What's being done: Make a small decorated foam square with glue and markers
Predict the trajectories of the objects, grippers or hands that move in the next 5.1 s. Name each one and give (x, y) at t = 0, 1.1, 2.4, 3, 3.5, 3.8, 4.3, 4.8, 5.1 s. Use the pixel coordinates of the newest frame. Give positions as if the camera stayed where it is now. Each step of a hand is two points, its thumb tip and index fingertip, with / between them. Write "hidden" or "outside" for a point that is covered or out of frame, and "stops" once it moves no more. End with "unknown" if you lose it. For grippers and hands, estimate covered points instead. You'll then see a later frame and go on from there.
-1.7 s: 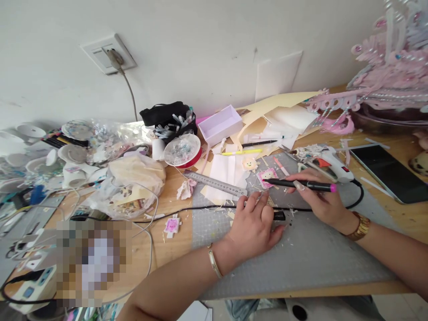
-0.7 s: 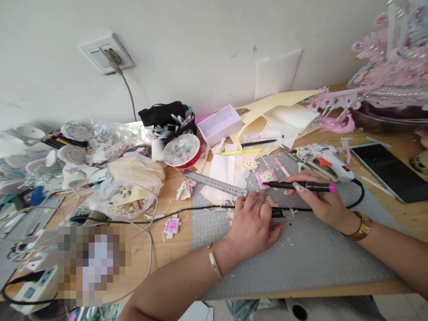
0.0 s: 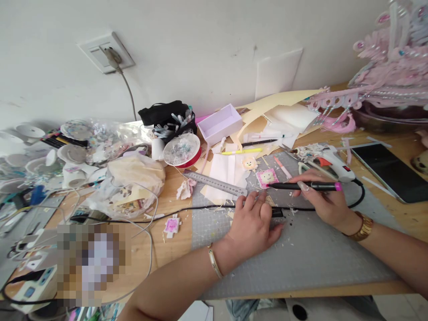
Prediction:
black marker with pink end: (304, 186) (326, 186) (309, 190) (223, 141) (177, 115) (171, 121) stops
black marker cap: (276, 212) (267, 203) (270, 198) hidden hidden hidden hidden hidden hidden
pale yellow foam figure with face: (249, 163) (249, 163) (249, 163) (249, 163) (249, 163) (249, 163) (249, 162) (247, 180) (257, 184)
left hand: (282, 225)/(269, 208) (272, 210)/(260, 207) (271, 204)/(258, 204) (174, 131)/(170, 135) (191, 118)/(187, 114) (223, 154)/(221, 147) (244, 168)/(245, 158) (237, 184)/(245, 187) (243, 195)/(258, 193)
right hand: (299, 186)/(288, 185) (334, 181)/(315, 186) (308, 185)/(293, 185) (305, 184)/(302, 169) (301, 183)/(303, 164) (295, 184)/(291, 168) (296, 187)/(290, 170) (296, 189)/(290, 174) (293, 190)/(287, 177)

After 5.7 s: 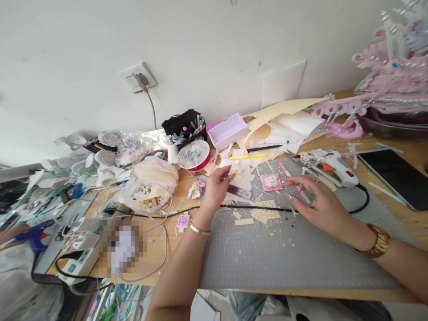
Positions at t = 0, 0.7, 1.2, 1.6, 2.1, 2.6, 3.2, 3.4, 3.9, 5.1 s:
pale yellow foam strip: (244, 222) (244, 222) (244, 222) (244, 222) (244, 222) (246, 226) (248, 252) (245, 257) (244, 254) (287, 189)
left hand: (232, 174)/(233, 167) (224, 176)/(230, 167) (214, 169)/(216, 165) (218, 172)/(220, 172) (240, 230)/(243, 222) (242, 231)/(245, 219) (268, 299)/(260, 263) (243, 272)/(244, 252) (236, 254)/(234, 243) (234, 178)/(227, 168)
right hand: (293, 194)/(286, 182) (296, 191)/(285, 184) (298, 187)/(290, 186) (301, 192)/(295, 199) (294, 194)/(292, 195) (286, 205)/(282, 205) (286, 208)/(282, 209) (278, 216)/(275, 217) (253, 248)/(250, 239) (297, 185)/(291, 183)

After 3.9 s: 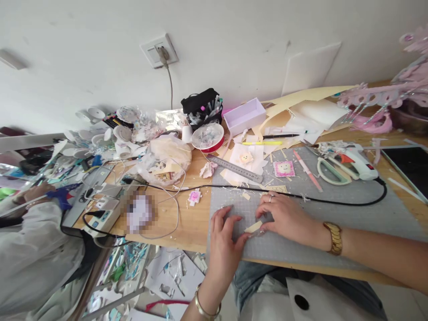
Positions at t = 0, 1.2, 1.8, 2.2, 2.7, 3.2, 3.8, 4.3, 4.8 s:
pale yellow foam figure with face: (247, 158) (246, 158) (277, 174) (285, 177) (284, 179) (283, 176) (280, 175) (279, 171) (286, 180)
pale yellow foam strip: (253, 227) (308, 169) (313, 164) (308, 166) (307, 166) (310, 164) (307, 162) (305, 155) (317, 166)
left hand: (241, 231)/(241, 221) (245, 163)/(240, 152) (271, 168)/(276, 171) (278, 174)/(280, 180) (273, 178)/(288, 184) (275, 172)/(285, 175) (272, 171)/(282, 172) (284, 177)/(277, 168) (287, 186)/(287, 177)
right hand: (259, 227)/(257, 219) (313, 171)/(308, 169) (322, 177)/(315, 175) (317, 180)/(309, 182) (319, 180)/(306, 184) (315, 176)/(308, 171) (319, 174)/(316, 167) (322, 173)/(316, 165) (312, 178)/(307, 174)

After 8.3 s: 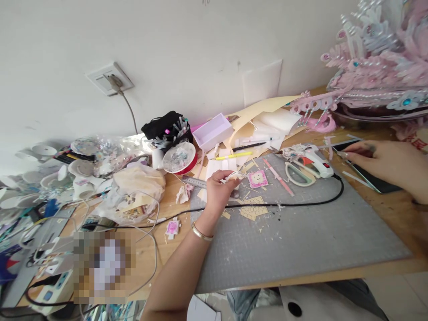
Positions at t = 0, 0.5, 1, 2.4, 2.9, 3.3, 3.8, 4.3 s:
pale yellow foam figure with face: (231, 177) (228, 176) (228, 176) (240, 179) (246, 182) stops
pale yellow foam strip: (245, 167) (242, 163) (242, 162) (251, 168) (260, 173) (261, 173) hidden hidden
scissors with pale green handles: (297, 169) (297, 169) (298, 174) (285, 202) (281, 203) (281, 203) (279, 203) (278, 204)
left hand: (240, 178)/(236, 174) (236, 177)/(232, 174) (237, 177)/(232, 173) (250, 183)/(243, 182) (257, 190)/(249, 185) stops
right hand: (335, 156)/(346, 155) (303, 175)/(305, 167) (310, 174)/(306, 160) (290, 221)/(278, 199) (291, 218)/(278, 203) (289, 217)/(278, 203) (290, 217)/(277, 205) (288, 212)/(277, 202)

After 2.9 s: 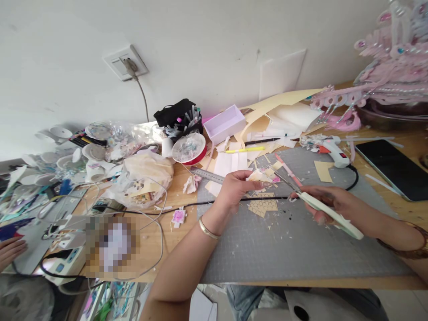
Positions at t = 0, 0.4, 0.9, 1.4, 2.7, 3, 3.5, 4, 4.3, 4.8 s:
right hand: (306, 218)/(292, 201) (305, 217)/(291, 202) (306, 216)/(290, 204) (305, 211)/(290, 201) (303, 208)/(288, 201) (302, 210)/(288, 202) (302, 211)/(287, 201) (301, 213)/(286, 202) stops

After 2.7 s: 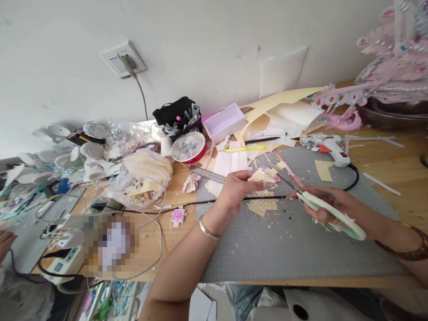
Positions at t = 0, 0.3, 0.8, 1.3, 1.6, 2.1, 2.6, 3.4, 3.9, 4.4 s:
pale yellow foam figure with face: (261, 177) (261, 178) (261, 177) (261, 177) (262, 178) (261, 177) (257, 177) (269, 188) (263, 183) (241, 171)
scissors with pale green handles: (308, 197) (308, 197) (307, 197) (306, 198) (306, 198) (305, 198) (323, 183) (364, 198) stops
left hand: (272, 186)/(266, 180) (273, 186)/(266, 180) (274, 187)/(266, 181) (274, 186)/(266, 181) (274, 186)/(266, 180) (274, 186)/(265, 180) (269, 185)/(261, 179) (281, 205)/(274, 190) (274, 192)/(265, 187) (243, 173)/(243, 164)
right hand: (303, 208)/(288, 200) (303, 210)/(288, 201) (302, 210)/(288, 201) (302, 212)/(286, 201) (302, 215)/(285, 200) (300, 213)/(286, 200) (318, 195)/(319, 177) (280, 187)/(275, 187) (283, 182)/(289, 189) (291, 180)/(291, 186)

